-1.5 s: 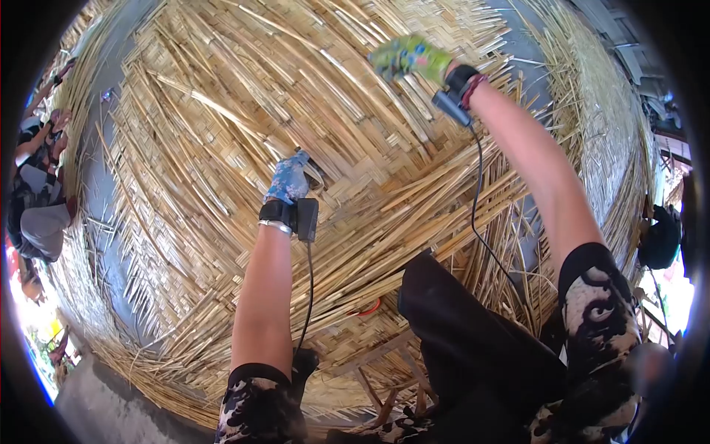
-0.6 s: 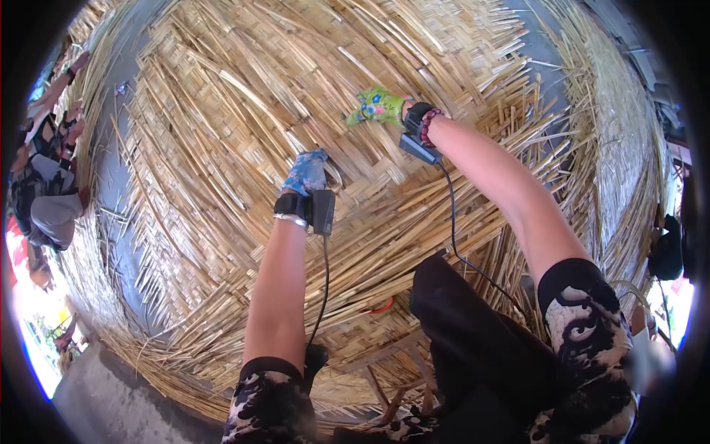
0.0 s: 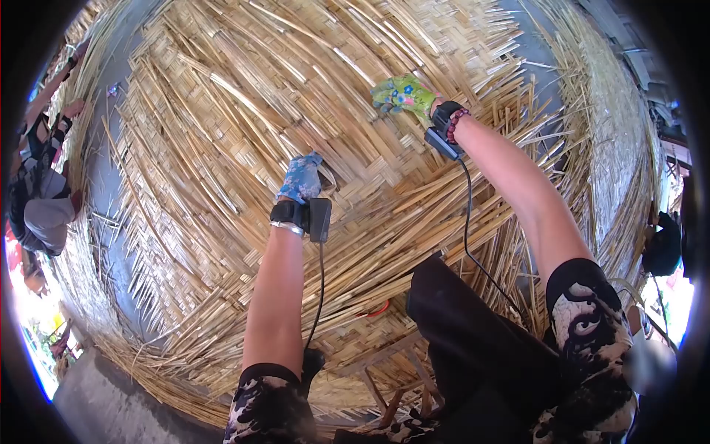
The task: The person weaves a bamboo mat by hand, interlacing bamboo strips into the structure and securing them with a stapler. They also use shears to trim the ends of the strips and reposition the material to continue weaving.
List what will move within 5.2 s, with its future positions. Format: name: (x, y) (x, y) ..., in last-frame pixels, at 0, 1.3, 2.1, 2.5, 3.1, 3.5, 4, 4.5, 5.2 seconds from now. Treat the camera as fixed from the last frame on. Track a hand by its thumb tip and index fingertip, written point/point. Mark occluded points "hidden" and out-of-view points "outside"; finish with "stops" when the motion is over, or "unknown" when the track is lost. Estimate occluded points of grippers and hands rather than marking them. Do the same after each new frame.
pale bamboo strip: (244, 102) (244, 100) (245, 96) (244, 99) (240, 102) (231, 109) stops
left hand: (314, 178)/(318, 160) (315, 179)/(317, 163) (314, 176)/(314, 163) (315, 177)/(316, 163) (314, 176)/(320, 160) (316, 151)/(319, 156) (317, 157)/(318, 159) (314, 171)/(316, 161) (314, 157)/(323, 157)
right hand: (380, 100)/(368, 94) (401, 102)/(395, 92) (375, 101)/(373, 92) (372, 103)/(373, 89) (372, 100)/(364, 97) (388, 96)/(372, 92) (374, 97)/(365, 92) (386, 91)/(387, 81) (380, 103)/(373, 90)

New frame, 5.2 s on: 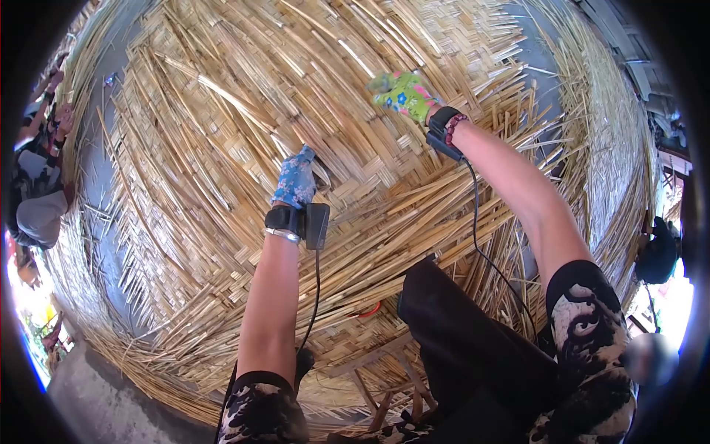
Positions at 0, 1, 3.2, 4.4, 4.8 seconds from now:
left hand: (309, 154)/(318, 155) (308, 161)/(312, 151) (325, 139)/(332, 129) (319, 152)/(326, 145) (325, 142)/(335, 134)
right hand: (379, 102)/(373, 88) (378, 112)/(370, 107) (369, 101)/(358, 96) (387, 80)/(380, 70) (399, 94)/(395, 85)

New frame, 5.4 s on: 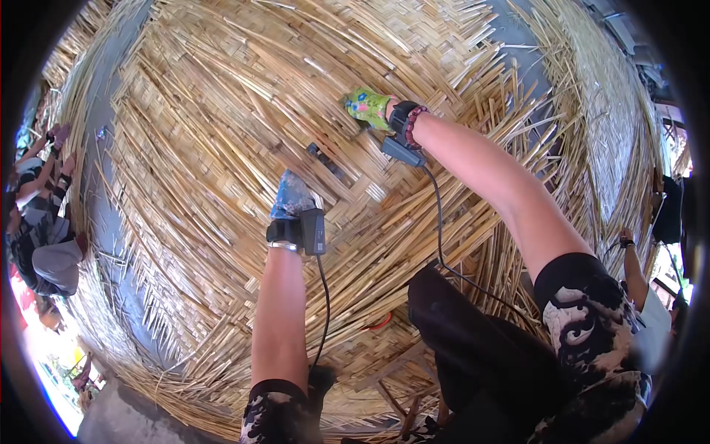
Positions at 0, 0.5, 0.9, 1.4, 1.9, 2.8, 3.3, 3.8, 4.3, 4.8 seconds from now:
left hand: (310, 171)/(315, 158) (314, 178)/(319, 168) (315, 182)/(316, 176) (313, 183)/(314, 173) (319, 178)/(321, 167) (315, 177)/(321, 174) (318, 175)/(323, 165) (314, 177)/(320, 177) (317, 171)/(323, 159) (307, 170)/(315, 165)
right hand: (357, 115)/(345, 109) (355, 115)/(344, 109) (351, 100)/(349, 89) (358, 115)/(360, 92) (359, 103)/(359, 89) (346, 108)/(335, 110) (371, 76)/(359, 78) (354, 121)/(346, 119) (358, 126)/(345, 129) (353, 115)/(356, 106)

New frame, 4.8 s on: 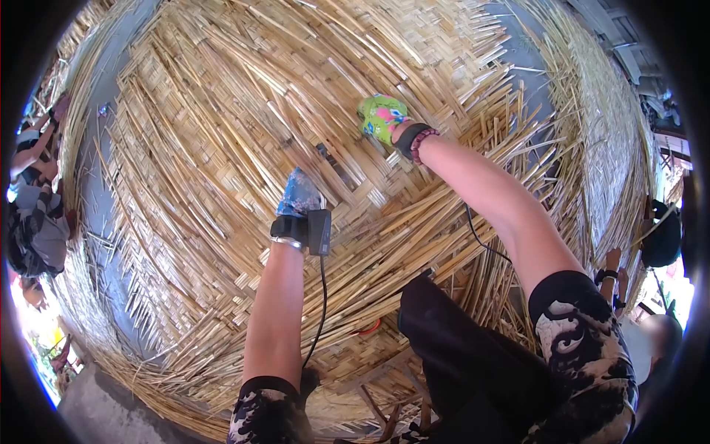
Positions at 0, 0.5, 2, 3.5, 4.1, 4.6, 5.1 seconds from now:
pale bamboo strip: hidden hidden hidden hidden hidden (203, 148) (207, 114)
left hand: (311, 170)/(319, 165) (316, 176)/(323, 174) (309, 164)/(317, 153) (308, 167)/(317, 154) (311, 170)/(315, 167) (290, 163)/(291, 162) (303, 167)/(298, 161)
right hand: (363, 120)/(366, 112) (365, 123)/(352, 117) (345, 101)/(332, 94) (349, 124)/(351, 115) (361, 122)/(354, 110) (364, 113)/(353, 103) (410, 164)/(401, 144)

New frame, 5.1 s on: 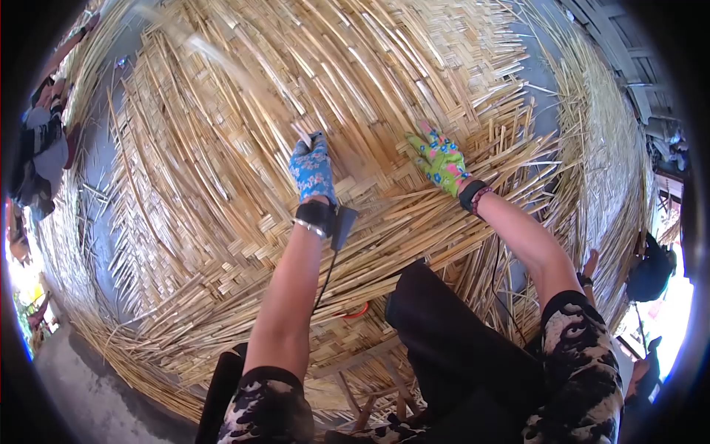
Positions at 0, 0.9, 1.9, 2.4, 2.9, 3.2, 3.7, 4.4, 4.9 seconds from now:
bundle of long bamboo strips: (364, 246) (327, 287) (307, 271) (348, 249) (352, 264) (348, 268) (351, 254) (337, 246) (345, 288)
left hand: (319, 138)/(314, 133) (355, 349)/(335, 331) (294, 300)/(293, 291) (336, 264)/(333, 255) (360, 292)/(342, 259) (365, 295)/(343, 259) (342, 270)/(337, 252) (334, 273)/(323, 255) (357, 307)/(347, 280)
right hand: (420, 154)/(414, 134) (423, 227)/(410, 215) (462, 236)/(420, 220) (458, 206)/(437, 183) (455, 229)/(446, 199) (457, 237)/(448, 203) (466, 212)/(441, 191) (476, 195)/(453, 170) (442, 238)/(424, 220)

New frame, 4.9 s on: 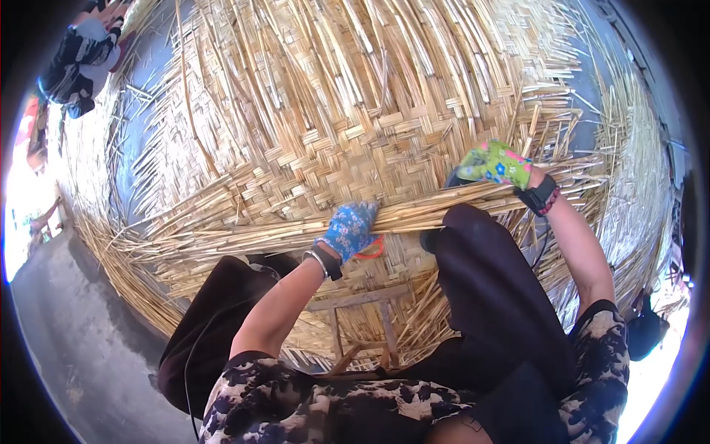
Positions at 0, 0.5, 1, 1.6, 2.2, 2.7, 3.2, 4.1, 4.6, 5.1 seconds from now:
bundle of long bamboo strips: (366, 221) (379, 218) (380, 212) stops
pale bamboo strip: hidden hidden (386, 69) (379, 60) (368, 53) (369, 52) (370, 37) (324, 12) (311, 6) (309, 20)
left hand: (376, 235)/(374, 205) (389, 232)/(378, 197) (387, 105)/(382, 94) (389, 94)/(378, 99) (392, 75)/(389, 75) (397, 81)/(388, 77) (402, 74)/(399, 71) (379, 72)/(383, 75) (376, 72)/(378, 77) (368, 72)/(370, 74)
right hand: (473, 181)/(459, 164) (439, 189)/(422, 195) (438, 180)/(426, 172) (449, 163)/(439, 154) (477, 92)/(456, 86) (431, 79)/(420, 75) (429, 73)/(425, 72) (412, 80)/(408, 73) (411, 76)/(407, 73) (415, 68)/(404, 62)

